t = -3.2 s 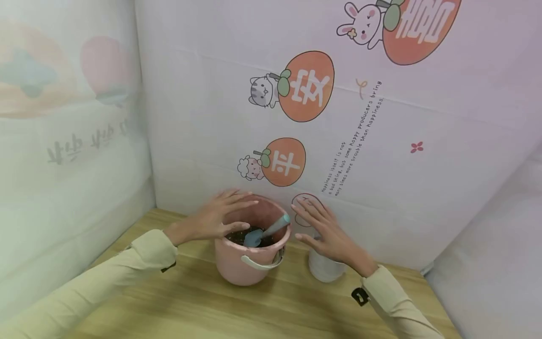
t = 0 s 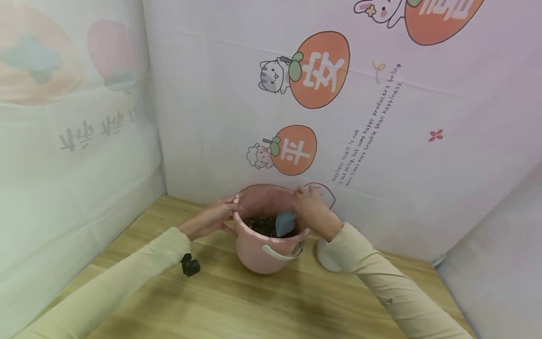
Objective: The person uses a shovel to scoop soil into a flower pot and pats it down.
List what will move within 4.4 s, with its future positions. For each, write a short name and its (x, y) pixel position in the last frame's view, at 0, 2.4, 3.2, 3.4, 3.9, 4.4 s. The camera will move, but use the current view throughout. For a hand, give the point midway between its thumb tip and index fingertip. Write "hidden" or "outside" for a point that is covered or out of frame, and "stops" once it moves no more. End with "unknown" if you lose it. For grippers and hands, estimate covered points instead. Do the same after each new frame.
right hand: (302, 212) (296, 225) (296, 225) (301, 221) (305, 217) (310, 215)

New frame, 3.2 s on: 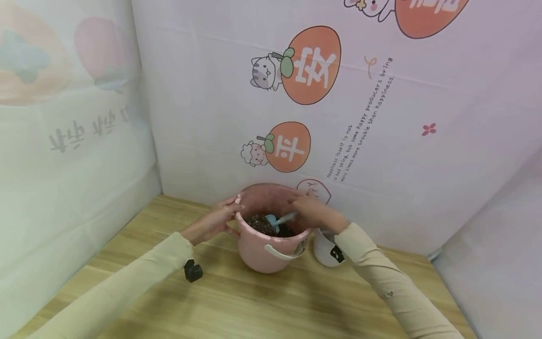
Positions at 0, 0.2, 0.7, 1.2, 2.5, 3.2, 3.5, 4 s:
small light blue shovel: (278, 221) (280, 217) (283, 212) (289, 208) (313, 201) (332, 200) (341, 200) (356, 207)
right hand: (291, 222) (296, 218) (300, 214) (305, 212) (331, 205) (349, 204) (358, 204) (375, 212)

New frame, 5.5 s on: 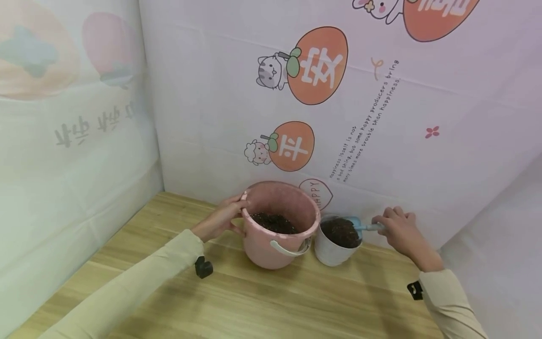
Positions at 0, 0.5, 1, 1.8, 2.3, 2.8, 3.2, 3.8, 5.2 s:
small light blue shovel: (361, 227) (361, 222) (359, 211) (339, 190) (316, 192) (304, 195) (297, 210) hidden (282, 220)
right hand: (381, 229) (385, 221) (387, 210) (369, 192) (343, 188) (323, 192) (307, 202) unknown

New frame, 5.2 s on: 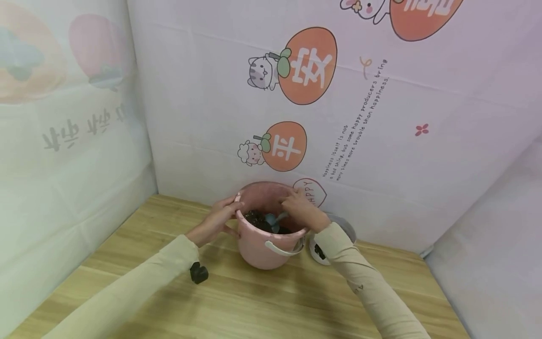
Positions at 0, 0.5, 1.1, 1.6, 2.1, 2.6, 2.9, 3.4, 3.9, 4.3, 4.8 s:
small light blue shovel: (276, 220) (275, 220) (273, 223) (273, 221) (276, 217) (278, 212) (278, 207) (282, 203) (289, 201) (297, 198) (310, 194)
right hand: (285, 217) (285, 220) (284, 219) (283, 222) (287, 216) (292, 212) (293, 208) (298, 204) (304, 202) (313, 200) (325, 198)

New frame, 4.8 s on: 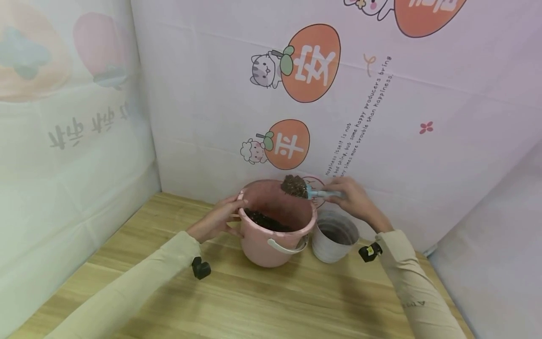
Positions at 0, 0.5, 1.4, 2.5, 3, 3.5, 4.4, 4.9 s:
small light blue shovel: (313, 193) (328, 193) (351, 209) (355, 218) (355, 210) (348, 195) (300, 193) (291, 200)
right hand: (328, 196) (344, 196) (368, 213) (378, 216) (380, 206) (374, 194) (323, 188) (311, 191)

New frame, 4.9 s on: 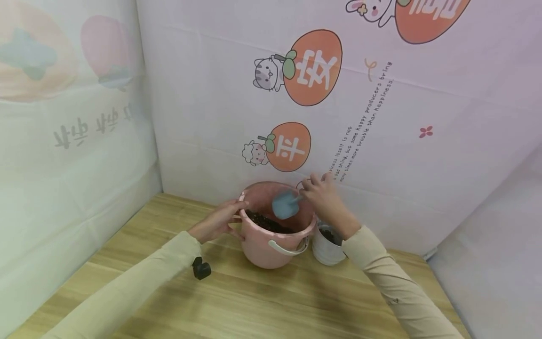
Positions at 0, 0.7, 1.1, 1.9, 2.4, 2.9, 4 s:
small light blue shovel: (292, 202) (290, 218) (280, 222) (277, 225) (273, 221) (275, 219) (282, 208)
right hand: (311, 193) (303, 210) (294, 218) (292, 221) (285, 222) (288, 219) (299, 209)

